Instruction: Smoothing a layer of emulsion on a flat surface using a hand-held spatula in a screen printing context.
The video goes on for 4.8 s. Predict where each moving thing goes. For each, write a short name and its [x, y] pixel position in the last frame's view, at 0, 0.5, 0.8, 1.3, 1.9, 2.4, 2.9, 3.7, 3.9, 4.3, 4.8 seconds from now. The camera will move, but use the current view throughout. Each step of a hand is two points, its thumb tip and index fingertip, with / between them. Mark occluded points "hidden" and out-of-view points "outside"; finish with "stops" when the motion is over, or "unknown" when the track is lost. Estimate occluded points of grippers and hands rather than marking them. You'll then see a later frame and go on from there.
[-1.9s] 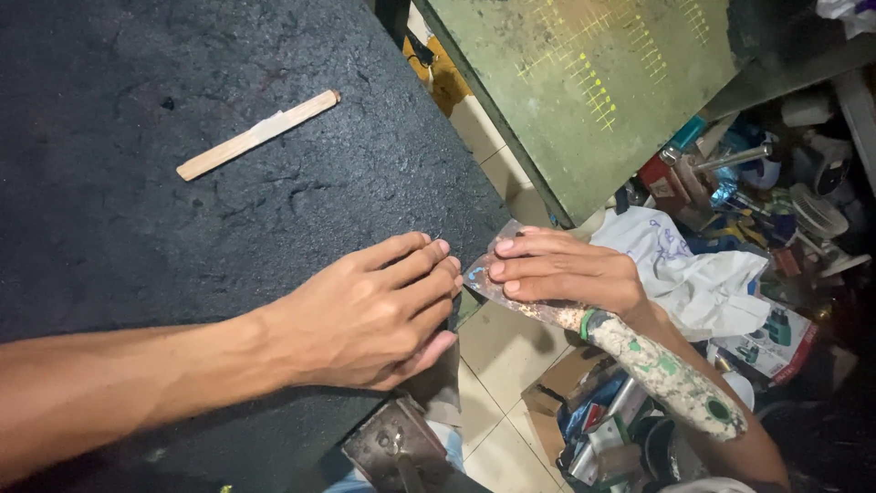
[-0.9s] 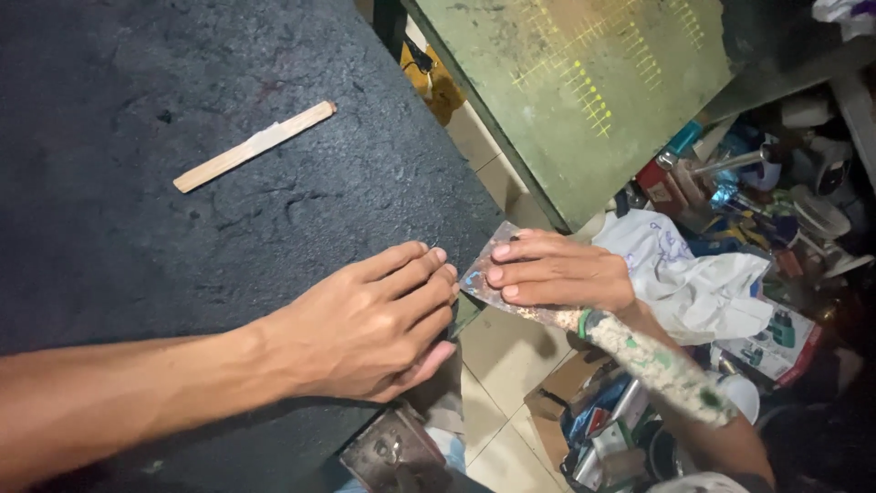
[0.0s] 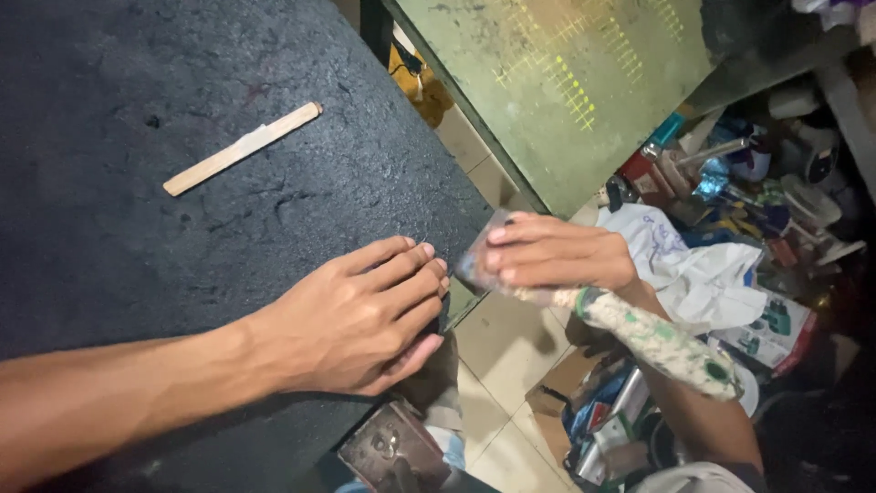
paint-spattered putty knife with white and green handle: [597, 307] [560, 400] [513, 402] [469, 392] [479, 390] [465, 384] stops
left hand: [443, 342]/[442, 290] [444, 350]/[457, 283] [446, 352]/[453, 281] [442, 348]/[457, 274] [473, 307]/[473, 286] [464, 287]/[464, 284] [464, 291]/[459, 290] [468, 282]/[469, 279] [464, 289]/[461, 289] [465, 289]/[461, 289] [465, 285]/[467, 281]
right hand: [538, 297]/[497, 276] [514, 331]/[512, 307] [511, 344]/[494, 302] [509, 335]/[479, 290] [536, 341]/[489, 289] [483, 313]/[479, 285] [486, 331]/[479, 294] [507, 381]/[486, 288] [507, 353]/[483, 293] [509, 358]/[484, 296] [521, 338]/[484, 290]

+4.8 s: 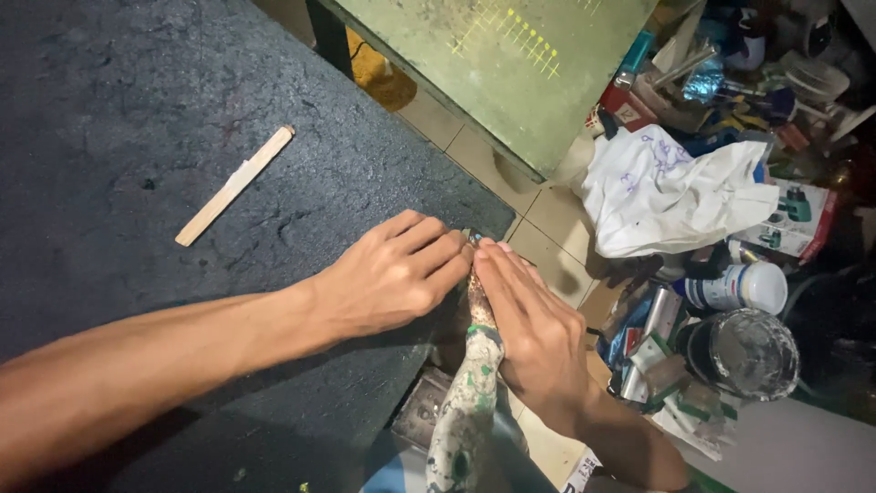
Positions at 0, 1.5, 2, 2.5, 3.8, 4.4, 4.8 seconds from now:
paint-spattered putty knife with white and green handle: [483, 346] [502, 360] [499, 351] [508, 340] [531, 342] [521, 334] [524, 332]
right hand: [523, 293]/[480, 259] [514, 401]/[488, 273] [497, 299]/[488, 263] [487, 277]/[479, 253] [492, 289]/[477, 255] [484, 278]/[481, 249] [483, 276]/[482, 245]

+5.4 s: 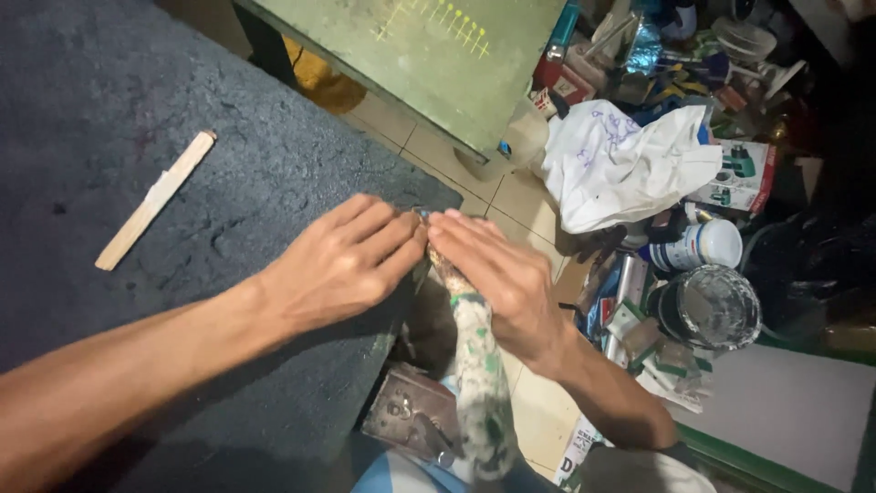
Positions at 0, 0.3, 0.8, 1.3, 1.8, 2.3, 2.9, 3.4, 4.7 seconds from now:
paint-spattered putty knife with white and green handle: [471, 318] [464, 314] [461, 314] [432, 318] [404, 314] [394, 317] [380, 309] [380, 307] [395, 309]
left hand: [416, 238]/[418, 238] [417, 233]/[416, 234] [420, 231]/[417, 234] [412, 227]/[415, 225] [401, 232]/[410, 222] [401, 234]/[404, 231] [395, 237]/[408, 219] [393, 228]/[404, 220] [404, 227]/[400, 226]
right hand: [437, 268]/[431, 235] [434, 262]/[429, 229] [433, 261]/[429, 233] [449, 255]/[432, 227] [439, 257]/[426, 231] [435, 266]/[425, 234] [439, 255]/[423, 226] [435, 254]/[422, 226] [444, 261]/[423, 224]

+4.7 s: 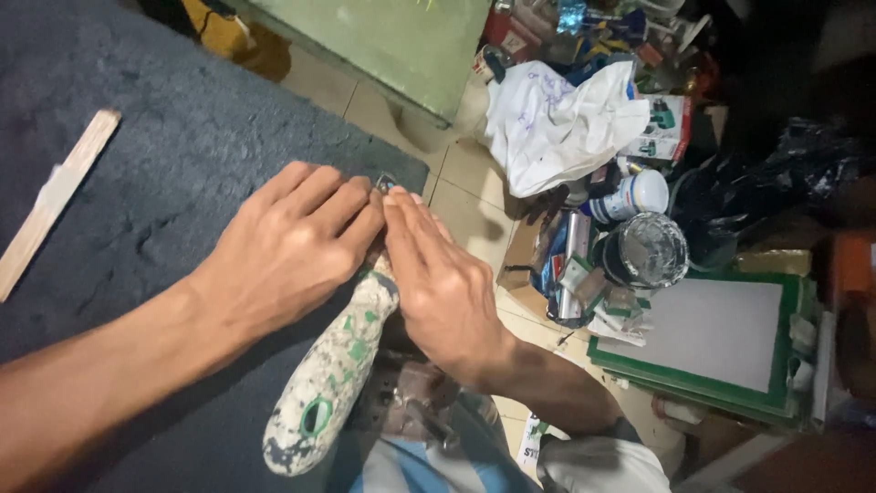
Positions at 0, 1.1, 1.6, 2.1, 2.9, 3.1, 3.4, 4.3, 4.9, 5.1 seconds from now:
paint-spattered putty knife with white and green handle: [371, 300] [548, 310] [544, 312] [496, 325] [485, 316] [487, 313] [495, 307] [512, 310] [529, 314] [525, 322]
left hand: [367, 207]/[362, 207] [436, 223]/[387, 118] [395, 195]/[372, 130] [387, 180]/[375, 135] [391, 196]/[368, 142] [386, 188]/[373, 130] [371, 190]/[378, 136] [381, 211]/[372, 130] [339, 230]/[372, 122] [394, 217]/[370, 127]
right hand: [417, 240]/[388, 201] [480, 242]/[475, 209] [473, 246]/[468, 214] [453, 266]/[435, 236] [462, 281]/[428, 230] [463, 279]/[434, 230] [473, 265]/[439, 225] [467, 253]/[460, 234] [473, 258]/[471, 236] [472, 262]/[465, 243]

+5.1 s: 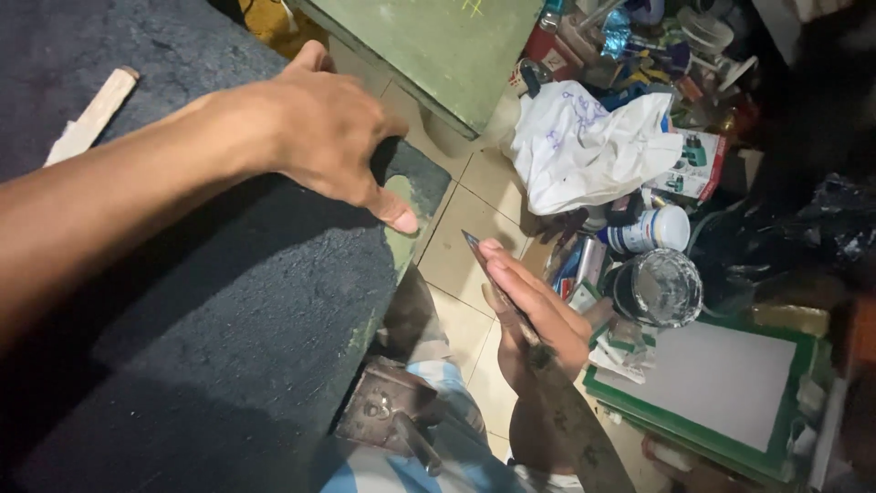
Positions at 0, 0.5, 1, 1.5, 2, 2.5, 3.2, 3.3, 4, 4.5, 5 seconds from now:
paint-spattered putty knife with white and green handle: [542, 359] [562, 362] [590, 336] [476, 362] [493, 372] [512, 378] [580, 362] [546, 377] [593, 319] [582, 335] [435, 377]
left hand: [419, 228]/[405, 130] [397, 228]/[396, 144] [377, 230]/[408, 125] [371, 235]/[408, 134] [421, 230]/[410, 131] [390, 248]/[411, 127] [358, 293]/[394, 243] [362, 297]/[400, 237] [350, 296]/[376, 251] [368, 290]/[360, 261] [395, 281]/[415, 254]
right hand: [493, 287]/[489, 266] [495, 283]/[499, 260] [531, 318]/[510, 255] [442, 302]/[439, 256] [472, 304]/[458, 259] [498, 326]/[475, 268] [500, 303]/[491, 278] [491, 302]/[492, 276] [548, 293]/[508, 282] [499, 297]/[505, 270] [440, 291]/[428, 269]

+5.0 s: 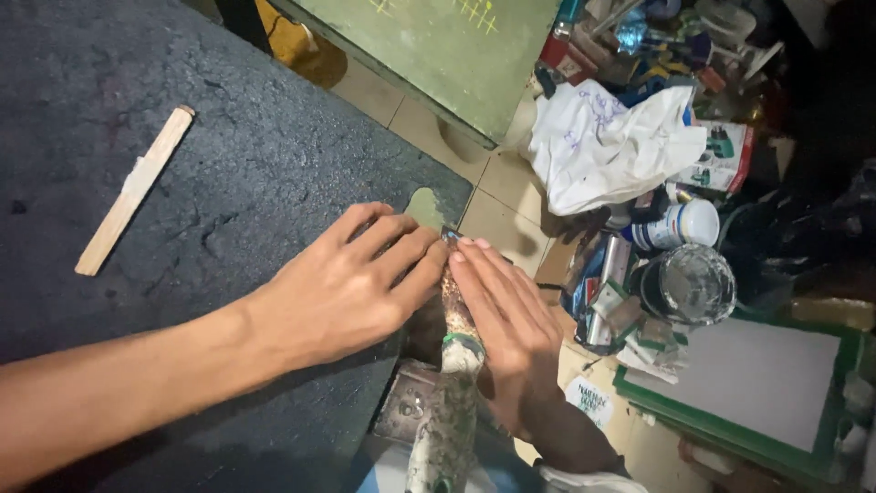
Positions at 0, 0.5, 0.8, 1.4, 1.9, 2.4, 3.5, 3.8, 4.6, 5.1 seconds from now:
paint-spattered putty knife with white and green handle: [461, 359] [452, 343] [450, 343] [467, 345] [463, 339] [465, 333] [465, 349] [463, 347] [461, 336] [457, 325]
left hand: [421, 273]/[439, 248] [421, 249]/[431, 236] [419, 249]/[432, 233] [426, 250]/[441, 235] [424, 248]/[438, 231] [425, 244]/[440, 226] [426, 255]/[445, 239] [421, 258]/[445, 238] [419, 244]/[438, 231] [416, 235]/[434, 219]
right hand: [463, 281]/[451, 261] [457, 284]/[447, 246] [457, 274]/[445, 244] [471, 287]/[454, 249] [460, 264]/[448, 243] [464, 270]/[450, 239] [462, 278]/[453, 249] [457, 251]/[449, 237] [470, 290]/[449, 244] [459, 287]/[445, 235]

